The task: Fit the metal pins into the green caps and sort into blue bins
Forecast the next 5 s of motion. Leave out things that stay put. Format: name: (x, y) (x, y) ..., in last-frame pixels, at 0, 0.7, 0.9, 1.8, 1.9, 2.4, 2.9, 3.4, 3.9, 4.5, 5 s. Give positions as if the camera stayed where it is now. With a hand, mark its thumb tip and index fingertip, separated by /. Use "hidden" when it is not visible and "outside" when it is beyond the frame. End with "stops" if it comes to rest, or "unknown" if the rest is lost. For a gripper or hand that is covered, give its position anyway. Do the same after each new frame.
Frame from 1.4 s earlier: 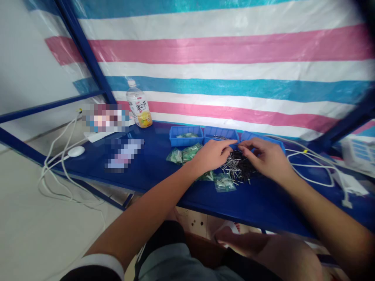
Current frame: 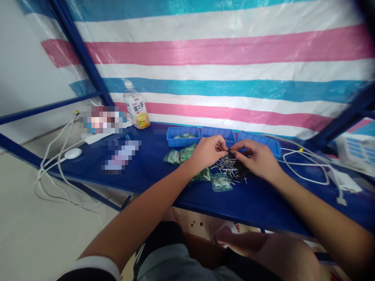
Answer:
left hand: (226, 154)/(226, 151) (234, 151)/(232, 143) (233, 149)/(234, 146) (227, 149)/(227, 142) (227, 150)/(225, 142) (229, 151)/(229, 141) (230, 150)/(230, 139) (230, 156)/(229, 151) (227, 155)/(227, 151) (227, 151)/(238, 146) (229, 143)/(229, 143)
right hand: (233, 152)/(232, 151) (234, 154)/(234, 144) (236, 151)/(235, 145) (234, 149)/(232, 147) (233, 150)/(232, 144) (234, 150)/(232, 149) (235, 147)/(234, 148) (242, 149)/(241, 149) (237, 156)/(235, 159) (235, 149)/(235, 151) (232, 151)/(231, 152)

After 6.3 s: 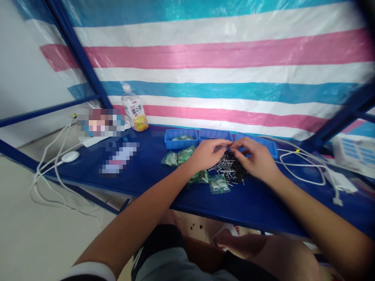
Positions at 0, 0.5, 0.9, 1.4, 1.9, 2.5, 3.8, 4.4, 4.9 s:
thin metal pin: hidden hidden hidden hidden (231, 146) (239, 143) hidden hidden hidden
left hand: (226, 149)/(235, 146) (225, 147)/(228, 143) (224, 145)/(228, 143) (228, 147)/(232, 146) (225, 150)/(232, 141) (221, 144)/(227, 140) (220, 148)/(225, 142) (224, 150)/(232, 145) (222, 147)/(228, 142)
right hand: (235, 150)/(231, 150) (233, 151)/(227, 148) (234, 148)/(232, 145) (229, 156)/(227, 159) (231, 150)/(230, 159) (243, 138)/(240, 151) (229, 149)/(225, 149) (229, 149)/(233, 148) (232, 148)/(231, 142)

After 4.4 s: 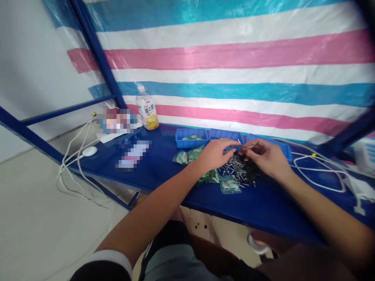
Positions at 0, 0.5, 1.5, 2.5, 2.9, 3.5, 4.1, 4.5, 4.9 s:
thin metal pin: hidden hidden (236, 148) (239, 148) (240, 139) (236, 144) hidden hidden hidden
left hand: (235, 150)/(244, 146) (234, 147)/(239, 142) (235, 150)/(231, 146) (239, 151)/(238, 143) (214, 140)/(215, 140) (194, 152)/(201, 147) (239, 143)/(240, 131) (236, 148)/(234, 138) (237, 148)/(235, 138)
right hand: (240, 150)/(244, 149) (244, 149)/(242, 143) (241, 152)/(237, 142) (237, 153)/(237, 154) (237, 141)/(239, 149) (239, 144)/(241, 154) (241, 148)/(243, 146) stops

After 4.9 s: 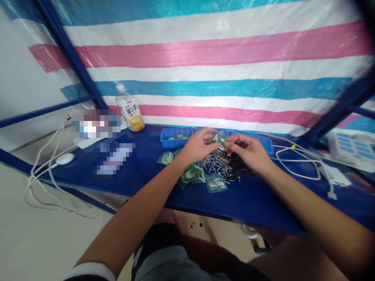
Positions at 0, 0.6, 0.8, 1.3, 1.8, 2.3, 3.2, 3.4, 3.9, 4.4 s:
small green plastic bag of parts: (221, 140) (223, 143) (223, 144) (218, 141) (221, 141) (222, 139) (186, 137) (180, 137) stops
small green plastic bag of parts: hidden hidden hidden hidden hidden (195, 175) (195, 175) (195, 175) (192, 172) (213, 145)
left hand: (221, 146)/(219, 136) (219, 145)/(222, 140) (212, 142)/(221, 143) (217, 145)/(220, 142) (218, 143)/(218, 140) (212, 141)/(218, 141) (190, 132)/(191, 132) (201, 156)/(200, 151) (197, 176)/(198, 174) (211, 141)/(212, 143)

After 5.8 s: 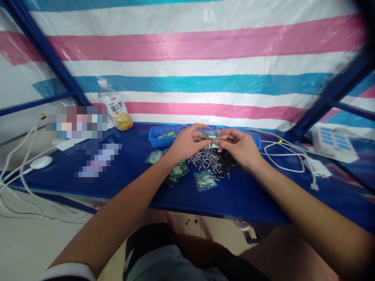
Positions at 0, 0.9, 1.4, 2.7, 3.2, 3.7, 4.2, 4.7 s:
small green plastic bag of parts: (212, 138) (211, 136) (212, 139) (211, 138) (211, 136) (175, 126) hidden hidden
left hand: (212, 143)/(210, 131) (215, 144)/(216, 143) (211, 140)/(210, 137) (211, 145)/(210, 135) (204, 140)/(211, 137) (172, 127)/(178, 123) (179, 131)/(171, 141) (194, 132)/(196, 126)
right hand: (215, 141)/(219, 137) (221, 139)/(215, 141) (215, 141)/(219, 131) (215, 142)/(216, 136) (221, 141)/(215, 140) (209, 155)/(207, 150) (214, 154)/(209, 154) (215, 148)/(212, 146)

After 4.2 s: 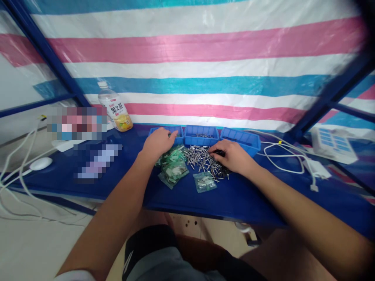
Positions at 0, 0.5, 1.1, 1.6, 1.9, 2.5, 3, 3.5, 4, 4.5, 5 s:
thin metal pin: hidden hidden hidden hidden hidden hidden hidden hidden hidden (207, 146) (217, 128)
left hand: (178, 132)/(171, 142) (193, 133)/(196, 127) (206, 146)/(209, 151) (210, 151)/(214, 133) (211, 152)/(213, 134) (207, 146)/(212, 138) (208, 145)/(214, 141) (204, 142)/(206, 132) (205, 145)/(208, 138) (208, 144)/(208, 132) (208, 156)/(207, 151)
right hand: (214, 155)/(208, 155) (215, 149)/(212, 147) (210, 149)/(212, 142) (212, 147)/(214, 136) (211, 146)/(213, 143) (210, 150)/(213, 148) (214, 145)/(213, 142) (211, 148)/(210, 145) (214, 147)/(207, 146) (209, 150)/(208, 153) (217, 134)/(217, 138)

